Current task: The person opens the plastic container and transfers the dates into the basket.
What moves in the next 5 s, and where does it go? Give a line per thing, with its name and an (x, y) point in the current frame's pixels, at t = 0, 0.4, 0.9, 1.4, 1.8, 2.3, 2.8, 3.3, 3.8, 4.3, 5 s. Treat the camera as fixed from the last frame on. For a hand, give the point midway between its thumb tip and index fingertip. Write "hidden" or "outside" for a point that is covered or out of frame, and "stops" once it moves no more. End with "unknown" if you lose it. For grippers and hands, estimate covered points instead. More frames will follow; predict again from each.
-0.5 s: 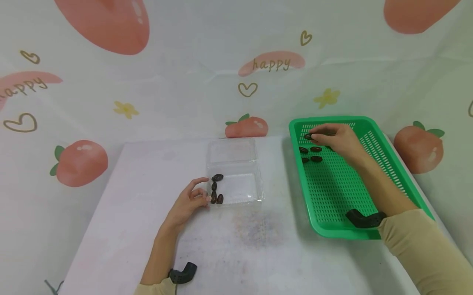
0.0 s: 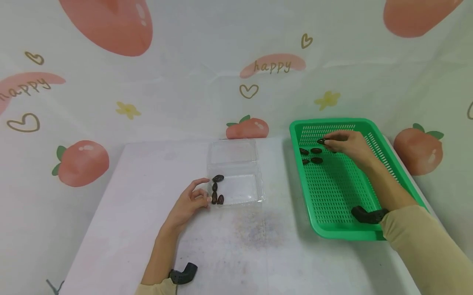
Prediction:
dark brown date: (321, 142) (327, 151) (329, 158) stops
right hand: (325, 139) (331, 148) (333, 156) (336, 154) (334, 146) (316, 143) (296, 149) (271, 158) (244, 173) (223, 184) (220, 193)

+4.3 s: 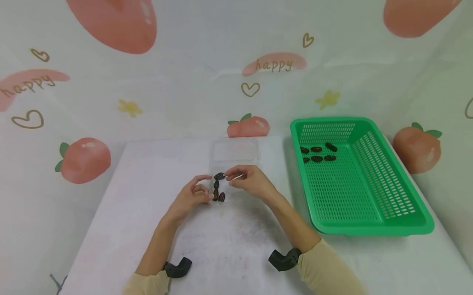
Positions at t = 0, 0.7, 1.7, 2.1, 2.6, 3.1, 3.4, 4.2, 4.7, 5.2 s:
dark brown date: (222, 197) (222, 197) (221, 198) (221, 197) (218, 190) (219, 183) (226, 174) (266, 153) (295, 145) (305, 148)
right hand: (225, 181) (222, 190) (220, 201) (218, 201) (218, 192) (220, 183) (227, 174) (268, 152) (297, 145) (310, 146)

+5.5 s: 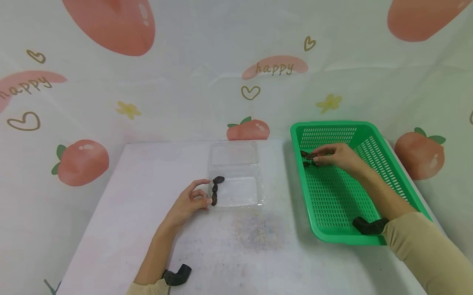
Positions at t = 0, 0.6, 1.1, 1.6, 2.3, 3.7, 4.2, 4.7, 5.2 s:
dark brown date: (309, 157) (309, 166) stops
right hand: (313, 156) (312, 167) (313, 170) (314, 162) (313, 145) (249, 145) (228, 155) (222, 170) (224, 178)

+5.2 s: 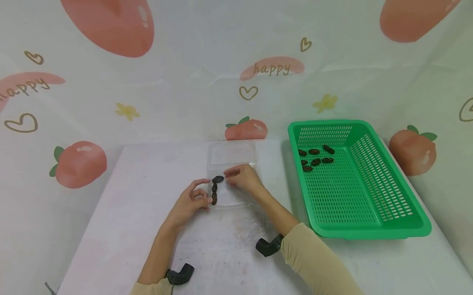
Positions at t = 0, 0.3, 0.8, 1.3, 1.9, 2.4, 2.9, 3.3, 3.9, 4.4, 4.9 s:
dark brown date: (218, 179) (218, 179) (218, 181) (216, 179) (219, 169) (231, 151) (258, 138) (278, 137) (308, 140) (321, 146) (322, 160)
right hand: (223, 178) (222, 180) (219, 182) (216, 180) (220, 168) (234, 151) (262, 138) (282, 135) (312, 139) (324, 146) (326, 160)

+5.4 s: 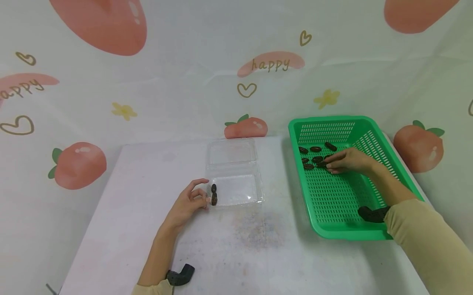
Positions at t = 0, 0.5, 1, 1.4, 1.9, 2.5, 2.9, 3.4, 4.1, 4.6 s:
right hand: (327, 165) (330, 161) (323, 152) (311, 147) (291, 148) (255, 155) (232, 157) (213, 166) (216, 179) (212, 186)

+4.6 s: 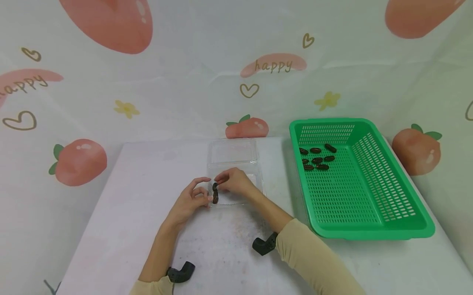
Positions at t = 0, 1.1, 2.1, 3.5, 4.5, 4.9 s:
dark brown date: (215, 187) (213, 190) (230, 159) (316, 142) (334, 160) (333, 165)
right hand: (213, 185) (212, 190) (229, 160) (318, 142) (339, 158) (335, 164)

